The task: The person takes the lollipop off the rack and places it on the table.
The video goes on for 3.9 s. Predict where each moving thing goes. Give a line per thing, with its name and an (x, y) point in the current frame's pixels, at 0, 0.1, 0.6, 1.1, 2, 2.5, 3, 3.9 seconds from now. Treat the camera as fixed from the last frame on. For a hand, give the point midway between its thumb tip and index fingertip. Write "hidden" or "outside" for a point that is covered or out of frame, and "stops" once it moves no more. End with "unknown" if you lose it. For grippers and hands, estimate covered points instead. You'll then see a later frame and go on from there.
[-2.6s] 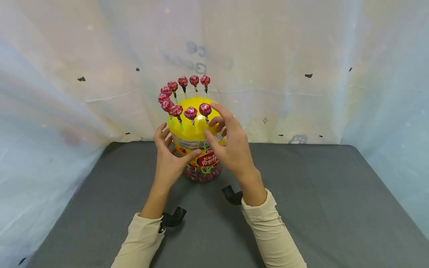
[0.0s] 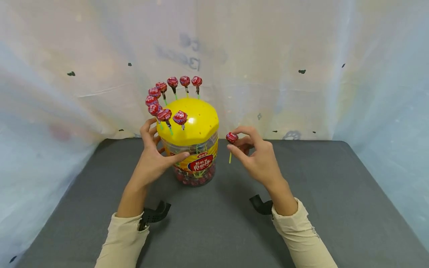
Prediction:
red lollipop with yellow stick: (231, 144) (234, 142) (239, 143) (237, 149) (233, 160) (232, 164) (232, 166) (230, 167)
right hand: (228, 140) (230, 137) (234, 139) (232, 145) (229, 155) (228, 160) (228, 162) (228, 152)

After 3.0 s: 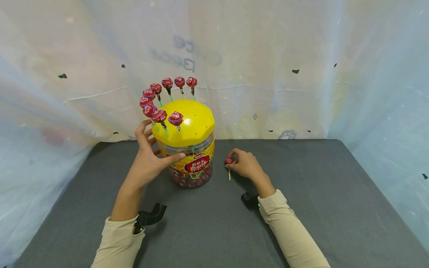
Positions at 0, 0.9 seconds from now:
right hand: (224, 163) (225, 152)

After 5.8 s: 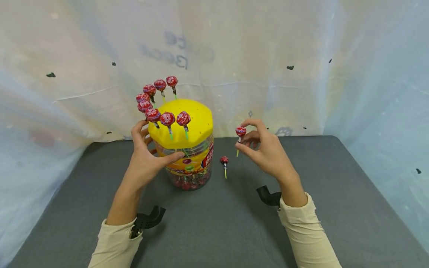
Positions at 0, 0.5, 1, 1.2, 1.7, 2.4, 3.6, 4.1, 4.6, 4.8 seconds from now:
red lollipop with yellow stick: (239, 138) (237, 142) (236, 149) (236, 151) (235, 157) (237, 163) (236, 165) (236, 165) (233, 173) (233, 173)
right hand: (236, 136) (234, 141) (233, 147) (232, 149) (231, 156) (232, 162) (233, 163) (232, 163) (224, 154) (214, 148)

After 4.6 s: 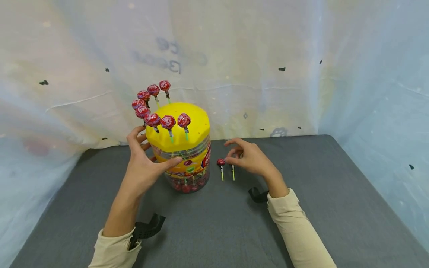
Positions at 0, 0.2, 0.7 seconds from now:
right hand: (221, 154) (212, 148) (208, 149)

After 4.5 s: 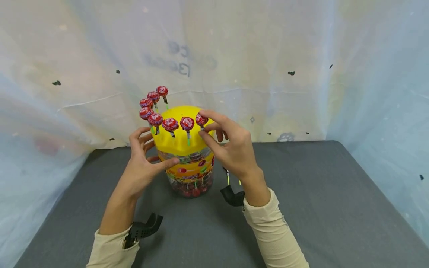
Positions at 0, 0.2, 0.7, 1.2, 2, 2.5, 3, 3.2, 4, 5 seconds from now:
red lollipop with green stick: (202, 124) (205, 120) (205, 126) (229, 140) (246, 142) (250, 142) (251, 147) (251, 149) (253, 164) (252, 169)
right hand: (198, 125) (200, 122) (202, 127) (227, 140) (242, 139) (246, 141) (247, 146) (248, 147) (250, 158) (248, 167)

